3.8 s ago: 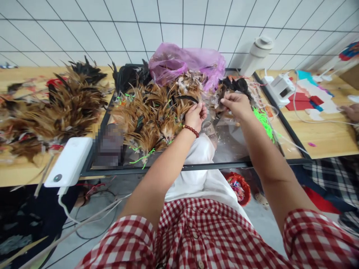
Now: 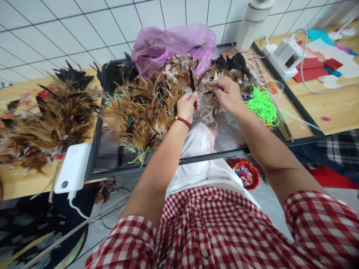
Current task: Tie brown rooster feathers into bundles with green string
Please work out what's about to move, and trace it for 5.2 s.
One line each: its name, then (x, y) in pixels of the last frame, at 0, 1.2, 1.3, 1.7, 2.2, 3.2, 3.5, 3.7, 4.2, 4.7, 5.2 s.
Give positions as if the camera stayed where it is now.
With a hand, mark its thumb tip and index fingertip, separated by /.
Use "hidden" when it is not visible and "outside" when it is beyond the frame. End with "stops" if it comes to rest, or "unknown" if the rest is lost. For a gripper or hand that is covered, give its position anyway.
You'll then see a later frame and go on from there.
bunch of brown and black feathers: (192, 81) (191, 83) (190, 83) (191, 84) (197, 85) (192, 81) (183, 83) (186, 84) (206, 89) (190, 83) (196, 86)
grey-brown feather: (206, 91) (209, 87) (202, 84) (207, 83) (211, 79) hidden hidden hidden hidden hidden hidden
brown feather: hidden hidden hidden hidden hidden hidden hidden hidden hidden (205, 92) (211, 80)
left hand: (200, 87)/(198, 96) (200, 91)/(202, 92) (199, 92)/(201, 91) (202, 91)/(202, 94) (209, 92)/(205, 99) (198, 83)/(199, 86) (190, 84)/(192, 87) (197, 86)/(197, 92) (206, 100)/(205, 105) (199, 91)/(199, 96) (207, 95)/(207, 99)
right hand: (211, 87)/(206, 87) (203, 94)/(210, 91) (203, 97)/(209, 92) (204, 87)/(214, 93) (200, 93)/(211, 93) (203, 95)/(204, 80) (205, 112)/(201, 113) (205, 107)/(202, 110) (207, 98)/(205, 97) (205, 92)/(210, 94) (207, 84)/(214, 87)

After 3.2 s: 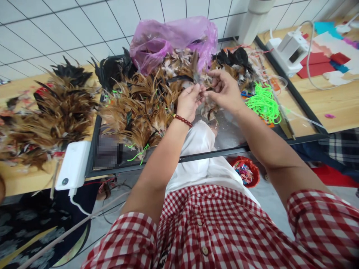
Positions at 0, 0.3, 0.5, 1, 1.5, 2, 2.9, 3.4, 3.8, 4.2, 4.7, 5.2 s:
bunch of brown and black feathers: (192, 77) (183, 79) (186, 80) (207, 85) (190, 79) (196, 83) (198, 83) (186, 79) (183, 80) (194, 84) (197, 86) (190, 82)
brown feather: hidden hidden hidden hidden (206, 89) (212, 76) (208, 76) hidden hidden hidden hidden hidden
left hand: (199, 79)/(200, 83) (191, 80)/(193, 84) (197, 83)/(198, 89) (207, 96)/(206, 103) (200, 87)/(200, 92) (208, 91)/(208, 96) (210, 88)/(209, 95) (196, 82)/(198, 86) (193, 82)/(195, 86) (205, 88)/(205, 92) (205, 90)/(207, 92) (201, 85)/(202, 91)
right hand: (204, 92)/(205, 76) (206, 109)/(202, 110) (206, 105)/(203, 107) (208, 95)/(206, 94) (206, 89)/(211, 91) (208, 80)/(215, 83) (204, 82)/(212, 88) (203, 96)/(209, 96) (203, 109)/(208, 107) (201, 84)/(208, 91) (201, 90)/(204, 89) (208, 88)/(206, 89)

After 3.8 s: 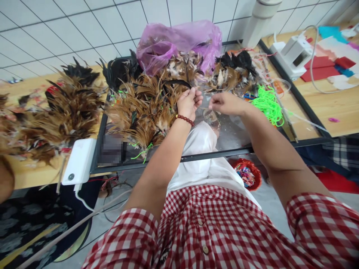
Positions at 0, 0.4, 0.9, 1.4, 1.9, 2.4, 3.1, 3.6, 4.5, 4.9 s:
bunch of brown and black feathers: (187, 81) (198, 86) (200, 87) (193, 84) (190, 84) (198, 85) (198, 81) (196, 81) (203, 85) (202, 83)
brown feather: hidden hidden hidden hidden hidden hidden (213, 95) (209, 87) (215, 82) (207, 78)
left hand: (196, 83)/(198, 88) (208, 90)/(208, 94) (208, 91)/(210, 94) (204, 87)/(205, 92) (200, 85)/(202, 91) (210, 88)/(207, 97) (204, 91)/(204, 94) (204, 87)/(202, 94) (208, 92)/(207, 97) (209, 91)/(207, 96)
right hand: (205, 110)/(211, 108) (205, 86)/(211, 92) (204, 91)/(207, 91) (211, 90)/(209, 90) (205, 96)/(213, 98) (204, 94)/(212, 94) (217, 99)/(225, 101) (213, 96)/(213, 91) (213, 80)/(213, 88) (206, 94)/(210, 97)

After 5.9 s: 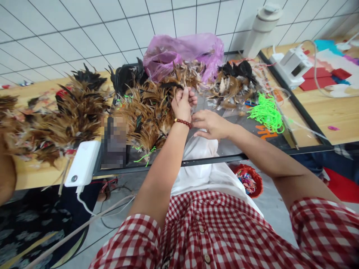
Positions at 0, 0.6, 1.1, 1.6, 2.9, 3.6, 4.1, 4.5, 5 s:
bunch of brown and black feathers: (179, 81) (181, 79) (189, 81) (190, 87) (201, 90) (214, 93) (216, 88) (196, 86) (195, 86)
left hand: (186, 84)/(189, 88) (184, 77)/(189, 85) (197, 86)/(198, 94) (195, 98)/(198, 99) (206, 94)/(204, 97) (221, 104)/(215, 111) (213, 103)/(214, 105) (202, 93)/(201, 97) (201, 96)/(199, 98)
right hand: (193, 136)/(190, 129) (199, 173)/(183, 155) (233, 95)/(231, 94) (215, 103)/(214, 104) (210, 96)/(213, 83) (215, 103)/(219, 111) (210, 89)/(217, 95) (223, 89)/(222, 92) (222, 77)/(221, 80)

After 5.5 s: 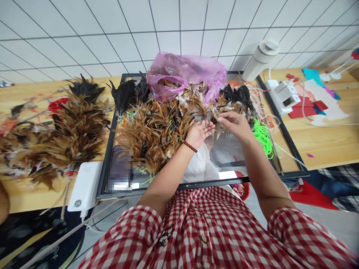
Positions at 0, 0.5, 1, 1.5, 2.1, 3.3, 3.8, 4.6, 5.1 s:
bunch of brown and black feathers: (205, 114) (214, 114) (206, 114) (197, 109) (206, 113) (208, 114) (215, 117) (214, 118) (201, 111)
left hand: (205, 121)/(207, 123) (215, 125)/(218, 128) (208, 122)/(210, 123) (202, 118)/(203, 119) (208, 122)/(210, 125) (211, 125)/(213, 127) (217, 131)/(219, 133) (213, 130)/(215, 133) (205, 121)/(207, 123)
right hand: (216, 119)/(217, 119) (205, 123)/(214, 125) (206, 126)/(209, 108) (221, 129)/(221, 129) (217, 115)/(219, 116) (220, 122)/(223, 120) (213, 126)/(216, 126) (219, 121)/(222, 120) (216, 123)/(218, 126)

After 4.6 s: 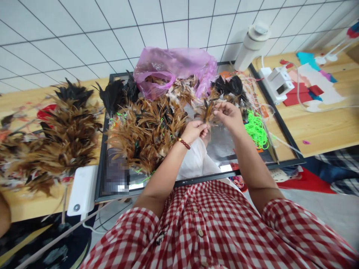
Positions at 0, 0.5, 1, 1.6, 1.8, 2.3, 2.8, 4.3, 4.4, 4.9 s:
bunch of brown and black feathers: (206, 113) (193, 107) (204, 109) (192, 107) (191, 106) (206, 110) (191, 106) (200, 110) (204, 112) (200, 111)
left hand: (207, 125)/(208, 128) (198, 116)/(200, 118) (207, 122)/(208, 126) (198, 117)/(200, 119) (198, 117)/(200, 118) (204, 123)/(206, 125) (196, 117)/(198, 117) (204, 121)/(205, 124) (208, 123)/(209, 125) (206, 120)/(206, 121)
right hand: (211, 115)/(215, 114) (209, 118)/(212, 120) (204, 118)/(207, 120) (215, 117)/(213, 117) (211, 116)/(213, 117) (204, 121)/(208, 122) (214, 119)/(213, 121) (205, 119)/(209, 120) (206, 119)/(210, 120) (201, 123)/(205, 107)

